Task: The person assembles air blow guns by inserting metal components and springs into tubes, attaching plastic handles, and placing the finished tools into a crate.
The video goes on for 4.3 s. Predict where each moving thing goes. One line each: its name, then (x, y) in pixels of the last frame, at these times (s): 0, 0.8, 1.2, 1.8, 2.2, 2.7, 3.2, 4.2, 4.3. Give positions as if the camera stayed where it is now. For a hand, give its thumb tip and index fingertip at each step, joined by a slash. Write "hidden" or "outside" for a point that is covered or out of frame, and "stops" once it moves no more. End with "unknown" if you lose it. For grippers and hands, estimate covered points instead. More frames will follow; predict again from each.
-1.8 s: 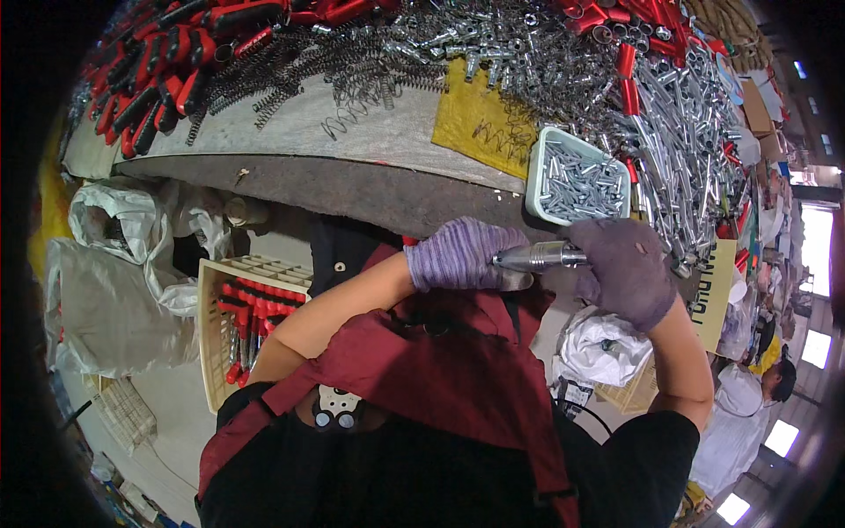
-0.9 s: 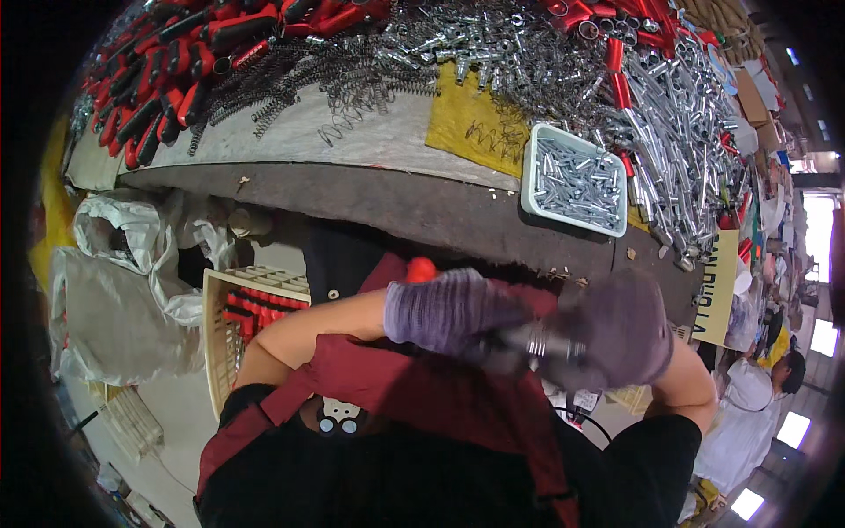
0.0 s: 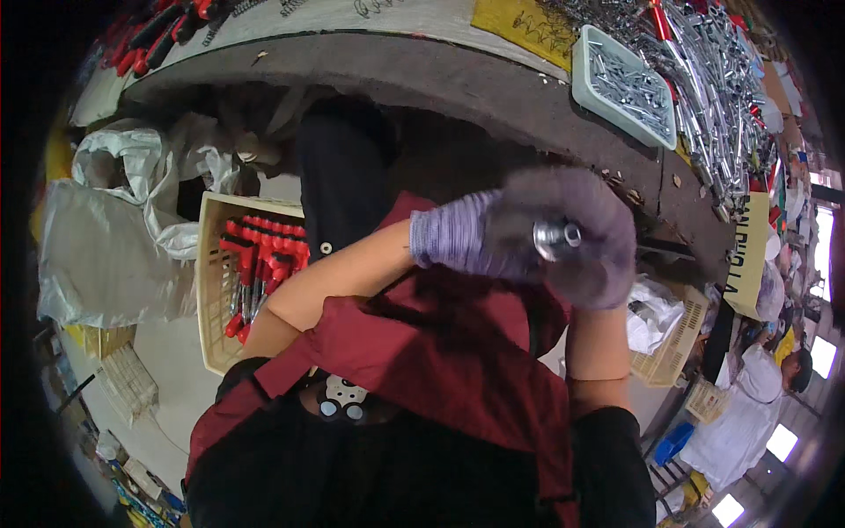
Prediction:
red-handled air blow gun: (535, 240) (468, 232) (496, 247) (495, 246) (500, 245) (490, 231) (440, 235) (302, 250) (301, 256)
left hand: (533, 276)/(556, 250) (426, 156)/(423, 180) (489, 247)/(492, 247) (495, 245)/(500, 241) (496, 246)/(503, 243) (559, 264)/(576, 239) (363, 305)/(379, 292) (274, 214)/(295, 212) (279, 230)/(295, 230)
right hand: (523, 254)/(518, 210) (511, 301)/(511, 252) (505, 268)/(509, 245) (502, 267)/(507, 240) (499, 258)/(507, 235) (523, 261)/(529, 241) (547, 291)/(552, 273) (345, 280)/(314, 248) (352, 280)/(318, 258)

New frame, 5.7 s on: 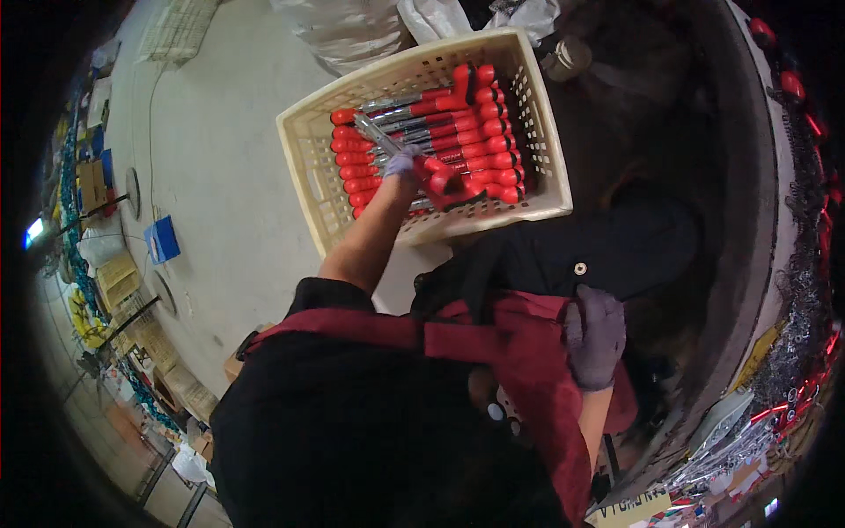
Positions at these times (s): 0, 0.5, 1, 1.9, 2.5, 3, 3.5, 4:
red-handled air blow gun: (412, 161) (397, 163) (398, 175) (403, 164) stops
red-handled air blow gun: (425, 166) (411, 172) (414, 155) (415, 156) (415, 156) (415, 156) (409, 158) (407, 157)
red-handled air blow gun: (425, 106) (425, 106) (425, 106) (401, 108) (395, 106) (410, 99) (421, 93) (421, 93)
left hand: (412, 148)/(413, 148) (413, 156)/(407, 157) (408, 142)/(400, 135) (443, 120)/(436, 88) (435, 116)/(432, 87) (471, 113)/(472, 90) (498, 193)/(491, 171) (489, 179)/(490, 148)
right hand: (574, 306)/(582, 289) (576, 294)/(581, 281) (577, 290)/(582, 283) (575, 285)/(580, 278) stops

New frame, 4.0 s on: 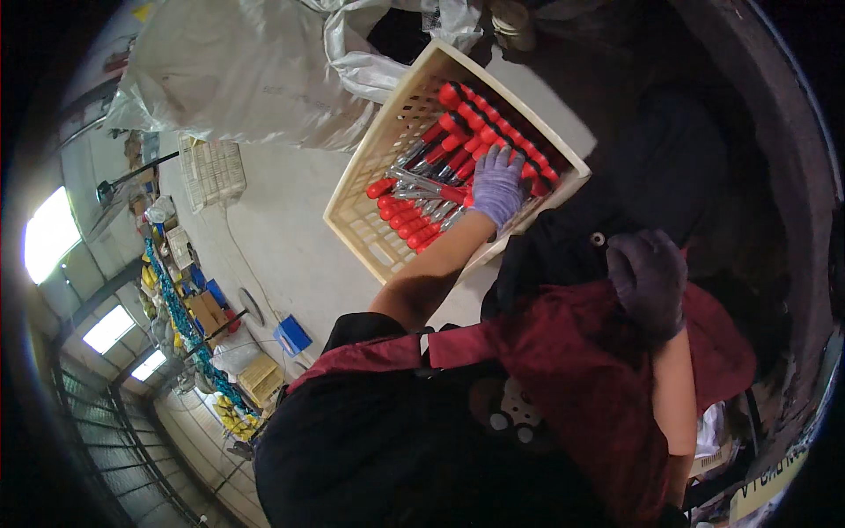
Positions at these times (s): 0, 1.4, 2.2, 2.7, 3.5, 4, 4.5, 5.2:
red-handled air blow gun: (430, 135) (421, 140) (412, 136) (419, 138) (421, 126) (419, 125) (412, 141) (423, 136)
left hand: (528, 178)/(515, 150) (473, 120)/(443, 111) (433, 71)/(410, 84) (441, 110)/(430, 101) (421, 149)/(416, 141) (417, 151)/(417, 140) (400, 166)/(397, 164) (404, 181)/(395, 173)
right hand: (616, 251)/(619, 244) (619, 247)/(619, 241) (617, 241)/(618, 236) (617, 240)/(617, 236) (615, 241)/(618, 236) (619, 238)/(620, 233) (617, 238)/(618, 233) (614, 235)/(615, 227)

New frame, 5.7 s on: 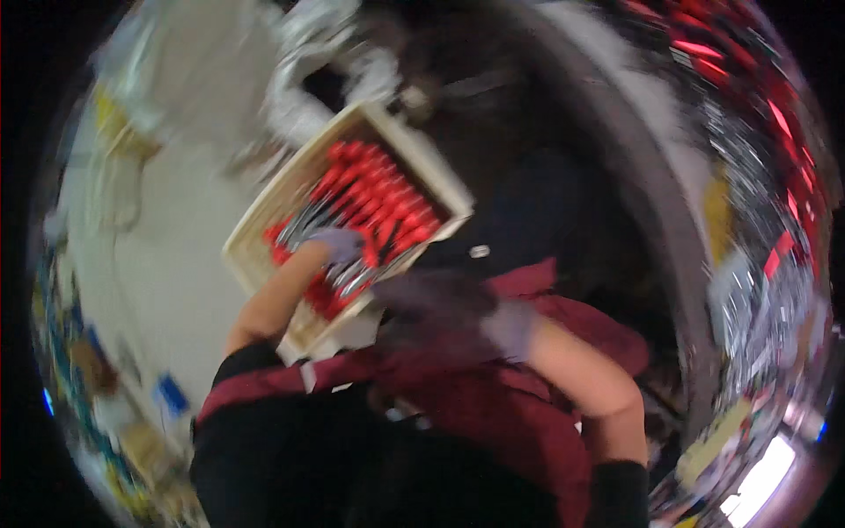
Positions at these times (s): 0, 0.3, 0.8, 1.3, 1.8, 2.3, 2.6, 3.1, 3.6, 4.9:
thin metal inner tube: hidden hidden hidden (751, 327) (730, 342) (723, 341) (728, 325) hidden hidden hidden
thin metal inner tube: hidden hidden hidden hidden hidden hidden hidden (725, 329) (713, 277) (705, 232)
left hand: (355, 251)/(353, 242) (408, 120)/(405, 99) (723, 274)/(721, 259) (752, 295)/(758, 276) (725, 349)/(746, 339) (715, 350)/(742, 328) (711, 302)/(719, 282) (725, 332)/(723, 324) (719, 305)/(717, 282) (699, 262)/(688, 245)
right hand: (392, 342)/(381, 309) (369, 465)/(309, 399) (725, 382)/(732, 347) (751, 323)/(756, 321) (729, 348)/(720, 331) (726, 345)/(722, 337) (729, 322)/(729, 332) (726, 342)/(725, 338) (759, 330)/(772, 310) (727, 224)/(729, 227)

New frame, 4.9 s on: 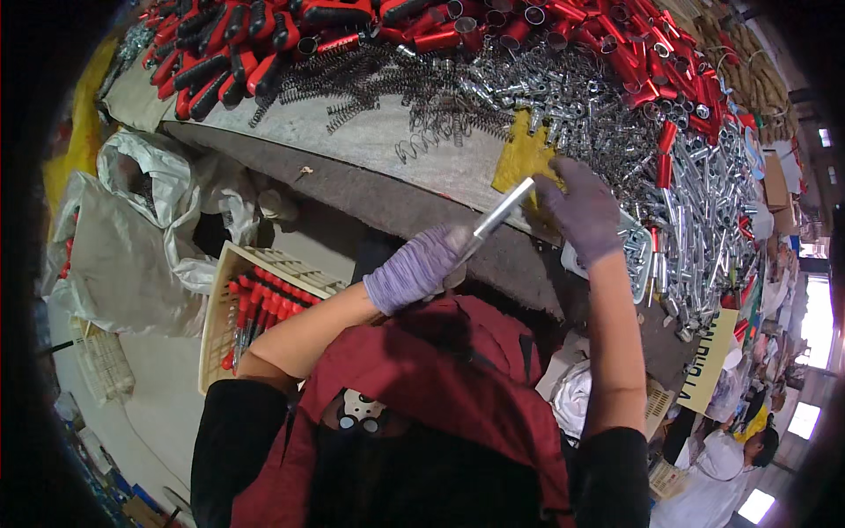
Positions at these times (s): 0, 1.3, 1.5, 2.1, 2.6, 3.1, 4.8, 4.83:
thin metal inner tube: (486, 227) (455, 191) (461, 195) (464, 197) (470, 209) (462, 202) (486, 212) (490, 222)
small metal valve fitting: hidden (498, 164) (504, 171) (506, 171) (510, 181) (505, 171) (529, 174) (534, 182)
left hand: (482, 267)/(474, 251) (466, 198)/(464, 164) (472, 207)/(471, 175) (471, 209)/(472, 174) (475, 220)/(479, 180) (467, 218)/(473, 176) (491, 200)/(498, 195) (496, 203)/(506, 199)
right hand: (541, 188)/(554, 185) (408, 27)/(407, 18) outside outside outside outside (621, 195)/(611, 164) (624, 199)/(611, 171)

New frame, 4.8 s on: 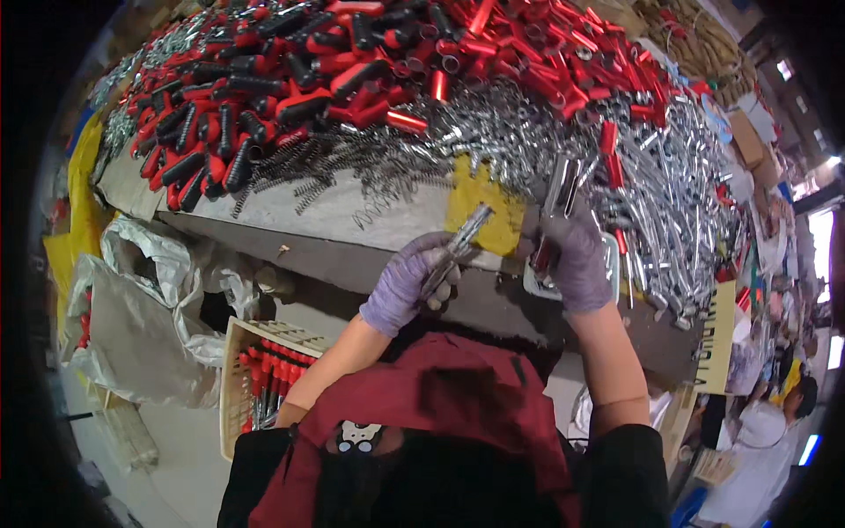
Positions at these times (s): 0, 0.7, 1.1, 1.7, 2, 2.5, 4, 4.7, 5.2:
thin metal inner tube: (444, 264) (485, 330) (489, 331) (466, 314) (466, 313) (467, 317) (442, 354) (360, 311) (392, 311)
chrome outer tube: (558, 198) (537, 285) (518, 305) (492, 280) (496, 279) (496, 287) (483, 345) (367, 248) (422, 289)
small metal pin: hidden hidden hidden hidden (550, 271) (503, 294) hidden hidden hidden
red metallic sleeve: (407, 121) (407, 121) (407, 121) (407, 121) (407, 121) (407, 121) (407, 121) (405, 107) (427, 252)
left hand: (442, 246)/(458, 240) (490, 306)/(500, 309) (518, 327)/(520, 318) (489, 308)/(488, 303) (490, 309)/(488, 293) (496, 319)/(490, 300) (462, 365)/(465, 337) (370, 283)/(383, 269) (416, 318)/(421, 280)
right hand: (548, 213)/(540, 190) (577, 237)/(568, 223) (535, 268)/(529, 266) (550, 254)/(548, 237) (546, 252)/(547, 238) (515, 292)/(515, 284) (503, 359)/(504, 340) (415, 117)/(421, 96) (420, 271)/(424, 244)

